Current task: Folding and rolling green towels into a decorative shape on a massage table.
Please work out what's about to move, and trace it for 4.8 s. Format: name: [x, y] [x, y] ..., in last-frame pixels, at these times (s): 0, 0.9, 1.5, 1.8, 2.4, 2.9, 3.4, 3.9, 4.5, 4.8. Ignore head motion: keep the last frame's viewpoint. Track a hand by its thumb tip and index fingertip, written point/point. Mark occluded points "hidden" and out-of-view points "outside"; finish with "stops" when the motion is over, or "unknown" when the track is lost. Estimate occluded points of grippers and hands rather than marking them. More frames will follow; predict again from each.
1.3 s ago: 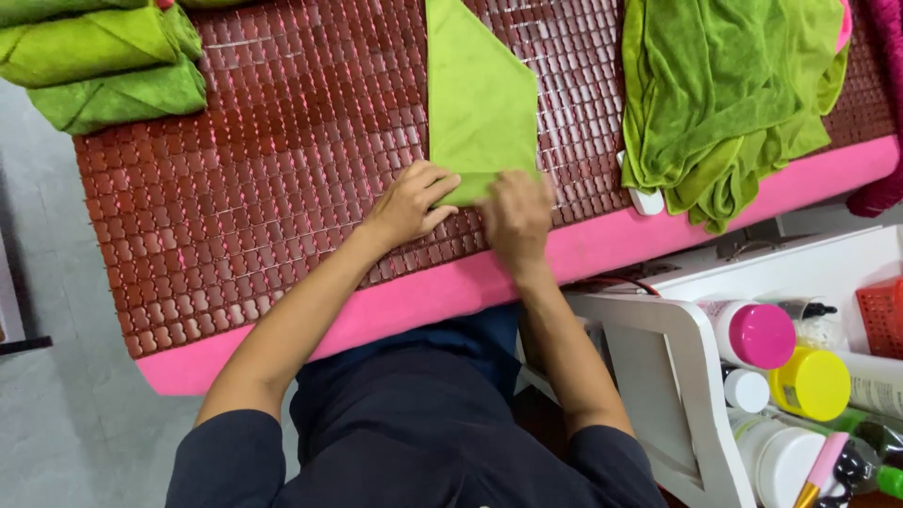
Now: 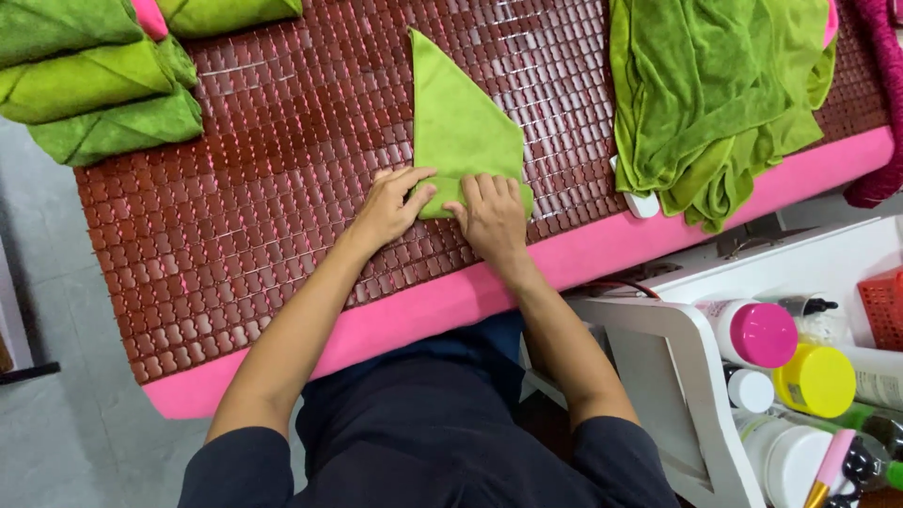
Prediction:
light green towel: [467, 148] [446, 176] [445, 167] [440, 144] [409, 233] [344, 244] [336, 226] stops
left hand: [432, 192]/[441, 177] [428, 228]/[429, 197] [424, 176]/[426, 169] [421, 153]/[403, 161] [413, 205]/[399, 183] [379, 236]/[364, 195] [387, 230]/[359, 179] [381, 243]/[365, 187] stops
right hand: [443, 209]/[465, 184] [435, 225]/[454, 205] [425, 233]/[444, 175] [432, 196]/[450, 153] [428, 213]/[444, 185] [418, 234]/[424, 216] [398, 231]/[396, 227] [387, 245]/[392, 226] stops

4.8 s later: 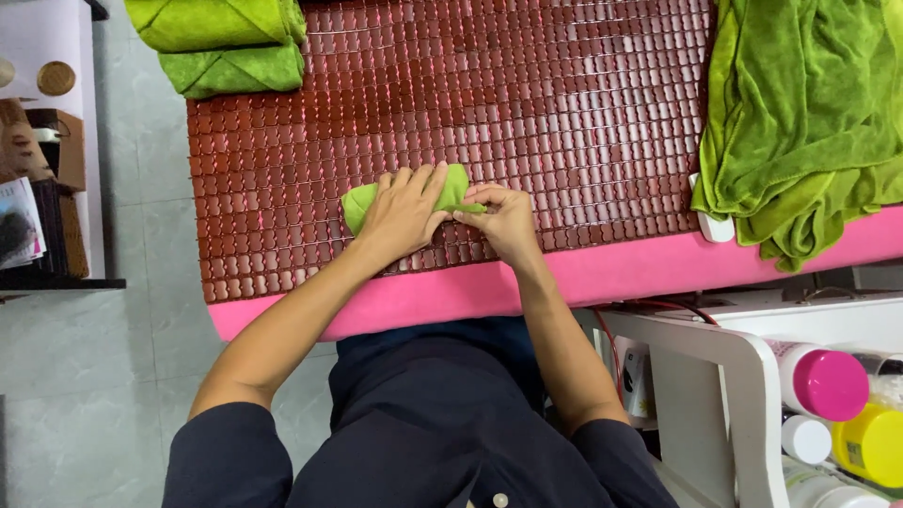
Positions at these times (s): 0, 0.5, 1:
left hand: [443, 216]/[443, 166] [443, 217]/[443, 172] [444, 209]/[468, 168]

